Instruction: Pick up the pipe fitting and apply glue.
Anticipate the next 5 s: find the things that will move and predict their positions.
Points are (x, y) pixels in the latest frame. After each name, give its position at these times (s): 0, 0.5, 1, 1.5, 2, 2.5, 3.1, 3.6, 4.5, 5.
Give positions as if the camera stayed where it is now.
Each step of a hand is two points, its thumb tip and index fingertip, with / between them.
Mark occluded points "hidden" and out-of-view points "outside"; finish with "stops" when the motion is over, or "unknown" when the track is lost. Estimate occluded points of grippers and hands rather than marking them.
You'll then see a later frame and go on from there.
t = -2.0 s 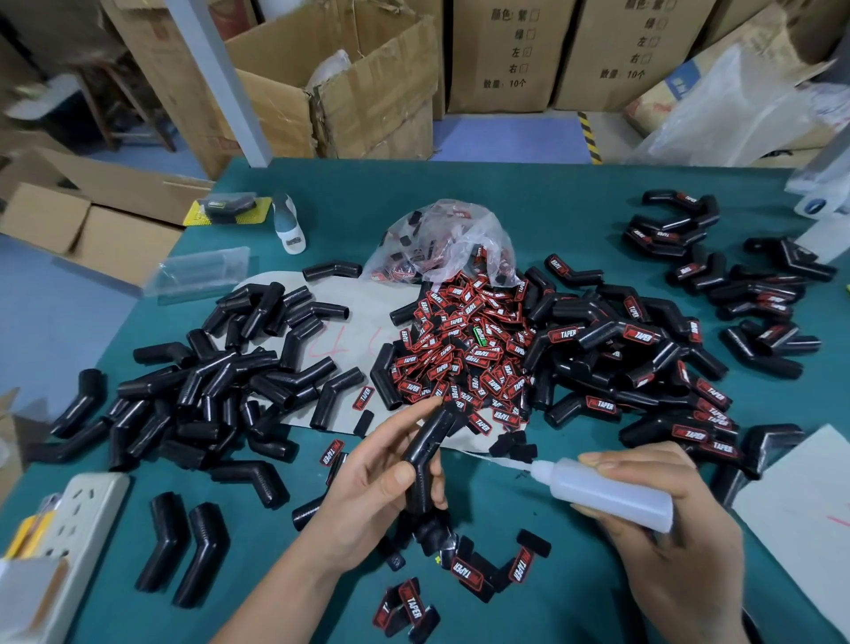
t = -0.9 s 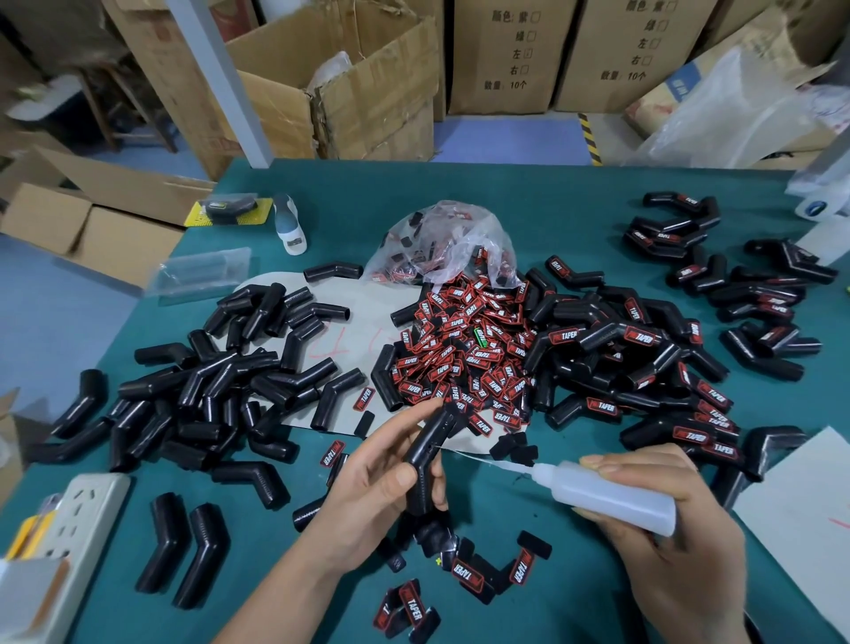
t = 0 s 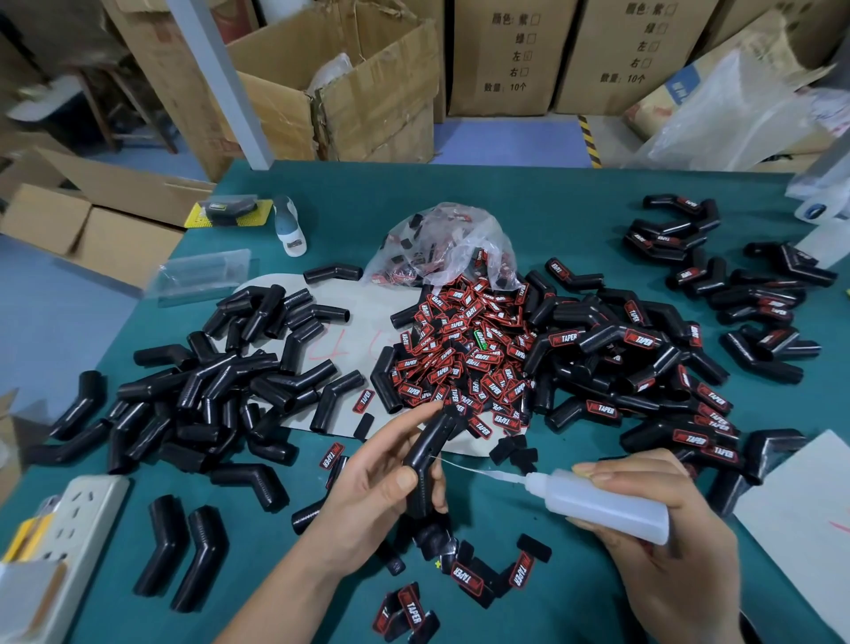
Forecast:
black angled pipe fitting: (422, 458) (425, 459) (423, 460) (418, 456) (418, 455) (419, 453) (430, 455) (425, 417) (434, 422) (436, 421)
translucent glue bottle with needle tip: (604, 506) (620, 496) (618, 493) (654, 474) (617, 465) (612, 482) (610, 485) (614, 501) (600, 499) (599, 501)
left hand: (427, 464)/(431, 406) (431, 469)/(437, 409) (428, 467)/(434, 408) (416, 457)/(426, 402) (413, 454)/(425, 401) (418, 455)/(425, 400) (445, 479)/(401, 443) (388, 441)/(400, 456) stops
right hand: (578, 503)/(598, 472) (597, 492)/(615, 469) (595, 490)/(613, 465) (614, 480)/(657, 455) (589, 485)/(619, 449) (597, 495)/(604, 456) (582, 499)/(598, 459) (585, 504)/(610, 465) (579, 507)/(599, 469) (564, 510)/(593, 475)

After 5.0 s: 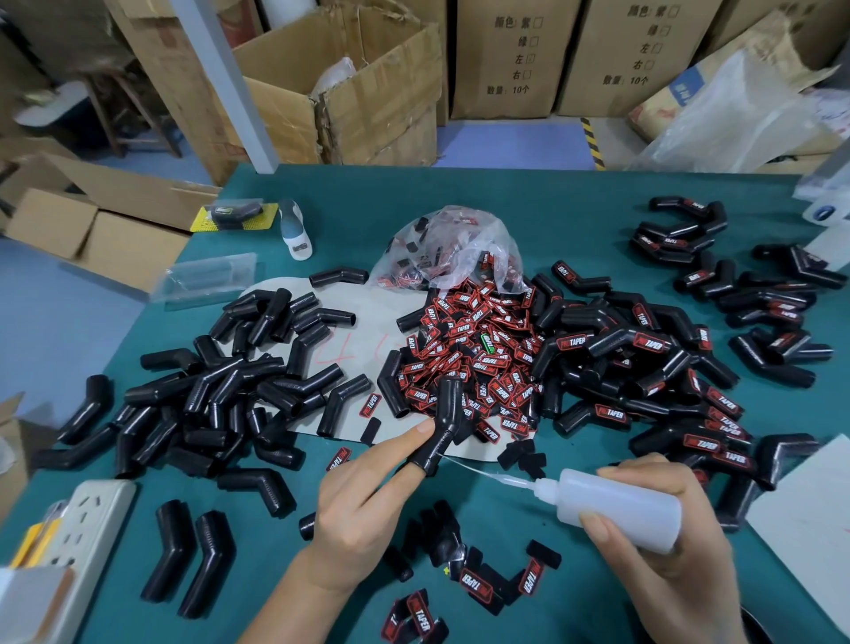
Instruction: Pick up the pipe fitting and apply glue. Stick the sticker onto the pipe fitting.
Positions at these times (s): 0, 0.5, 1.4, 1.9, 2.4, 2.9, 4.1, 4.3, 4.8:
black angled pipe fitting: (445, 426) (447, 426) (450, 427) (448, 428) (449, 433) (417, 437) (403, 413) (406, 416) (411, 423)
translucent glue bottle with needle tip: (615, 509) (616, 509) (616, 513) (625, 505) (599, 446) stops
left hand: (398, 445)/(405, 464) (406, 446)/(410, 463) (410, 447)/(413, 457) (407, 446)/(411, 460) (414, 442)/(428, 433) (389, 424)/(407, 415) (404, 433)/(413, 396) (405, 430)/(412, 386) (403, 426)/(403, 403)
right hand: (578, 517)/(607, 481) (590, 520)/(608, 477) (594, 523)/(608, 480) (587, 516)/(616, 483) (578, 457)/(598, 428) (637, 444)/(668, 445) (469, 448)/(474, 434) (475, 448)/(482, 415) (477, 448)/(476, 436)

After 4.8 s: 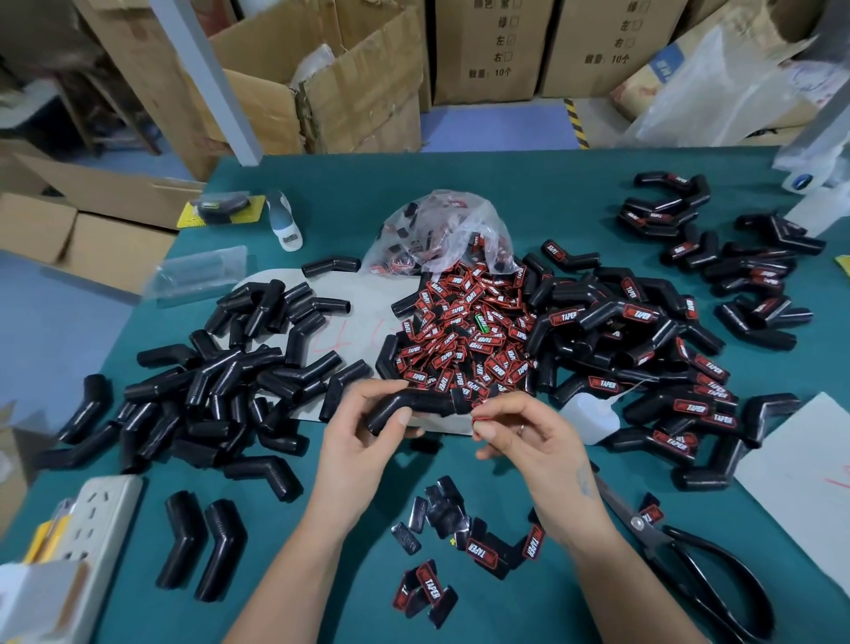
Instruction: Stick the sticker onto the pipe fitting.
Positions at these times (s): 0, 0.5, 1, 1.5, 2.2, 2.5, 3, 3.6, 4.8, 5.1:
black angled pipe fitting: (410, 402) (415, 407) (425, 415) (428, 419) (432, 424) stops
red and black TAPER sticker: (478, 425) (474, 424) (472, 434) (462, 445) (458, 448) stops
left hand: (403, 405)/(402, 384) (406, 414)/(395, 379) (420, 422)/(413, 376) (427, 423)/(414, 367) (434, 428)/(420, 371) (435, 430)/(422, 374) stops
right hand: (475, 420)/(474, 411) (480, 422)/(475, 413) (473, 430)/(476, 426) (460, 440)/(465, 441) (458, 440)/(459, 440) stops

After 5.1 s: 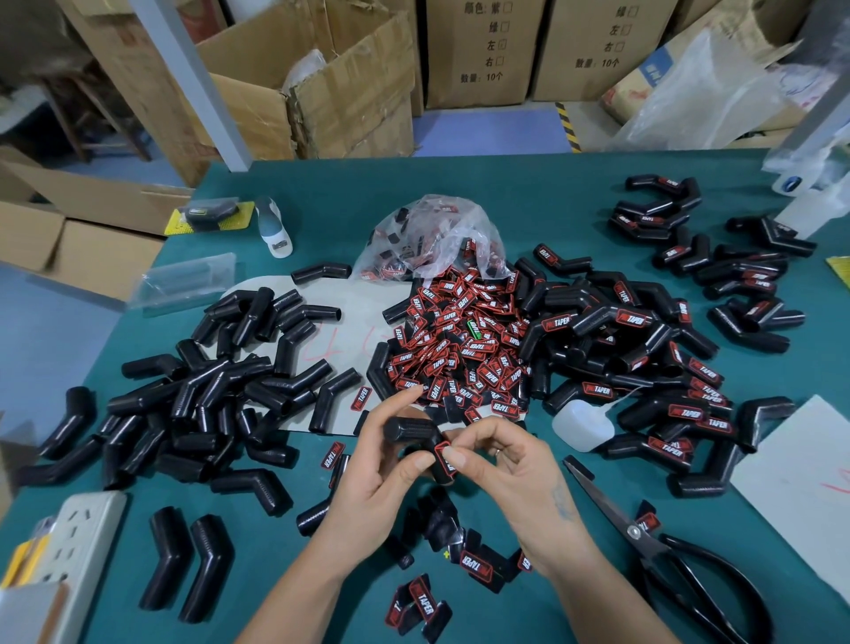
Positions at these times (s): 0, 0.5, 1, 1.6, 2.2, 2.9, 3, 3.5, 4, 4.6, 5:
red and black TAPER sticker: (446, 458) (445, 458) (446, 458) (447, 457) (444, 447) (440, 439) (441, 440) (440, 439) (442, 448) stops
left hand: (430, 444)/(414, 389) (430, 445)/(414, 388) (428, 442)/(412, 387) (430, 443)/(414, 386) (433, 443)/(427, 406) (419, 432)/(412, 407) (421, 433)/(414, 409) (426, 438)/(419, 413) (424, 443)/(420, 422) stops
right hand: (444, 451)/(452, 451) (446, 449)/(454, 450) (445, 452)/(454, 453) (447, 451)/(455, 451) (443, 454)/(457, 436) (443, 455)/(449, 442) (444, 454)/(453, 447) (446, 453)/(452, 450) (440, 454)/(443, 442) (433, 468)/(444, 456) (444, 460)/(450, 455)

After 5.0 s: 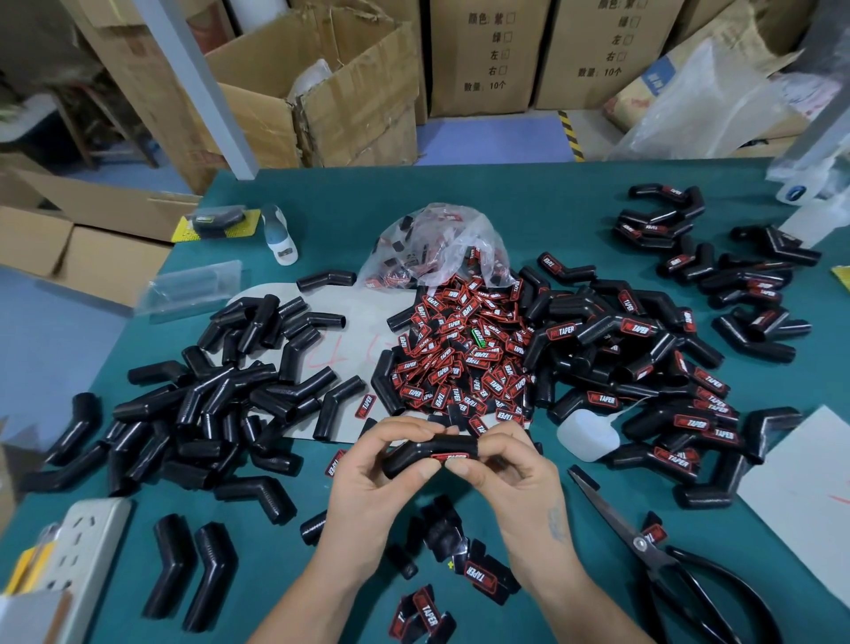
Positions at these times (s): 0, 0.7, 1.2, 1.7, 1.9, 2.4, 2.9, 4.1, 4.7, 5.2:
black angled pipe fitting: (429, 449) (434, 434) (433, 431) (433, 432) (433, 432) (432, 434) stops
red and black TAPER sticker: (450, 457) (455, 440) stops
left hand: (433, 454)/(422, 433) (443, 439)/(434, 421) (442, 439)/(434, 418) (442, 439)/(434, 418) (442, 439)/(436, 418) (438, 437)/(435, 434) (441, 439)/(450, 429) (437, 438)/(445, 427) stops
right hand: (448, 469)/(455, 464) (449, 447)/(449, 435) (454, 442)/(450, 434) (457, 435)/(450, 441) (462, 435)/(451, 439) (459, 436)/(451, 446) (467, 436)/(452, 438) (470, 440)/(464, 428) stops

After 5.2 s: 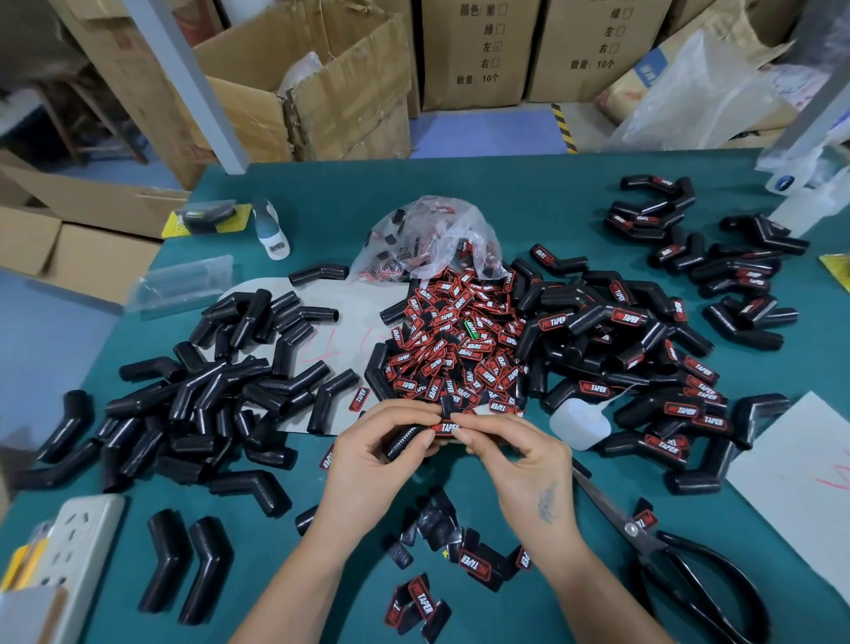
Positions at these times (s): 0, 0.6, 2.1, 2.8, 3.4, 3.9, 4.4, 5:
right hand: (461, 429)/(458, 413) (461, 432)/(450, 416) (469, 429)/(453, 409) (455, 435)/(458, 395) (458, 437)/(460, 392) (456, 437)/(460, 390) (452, 442)/(455, 394) (451, 446)/(451, 396)

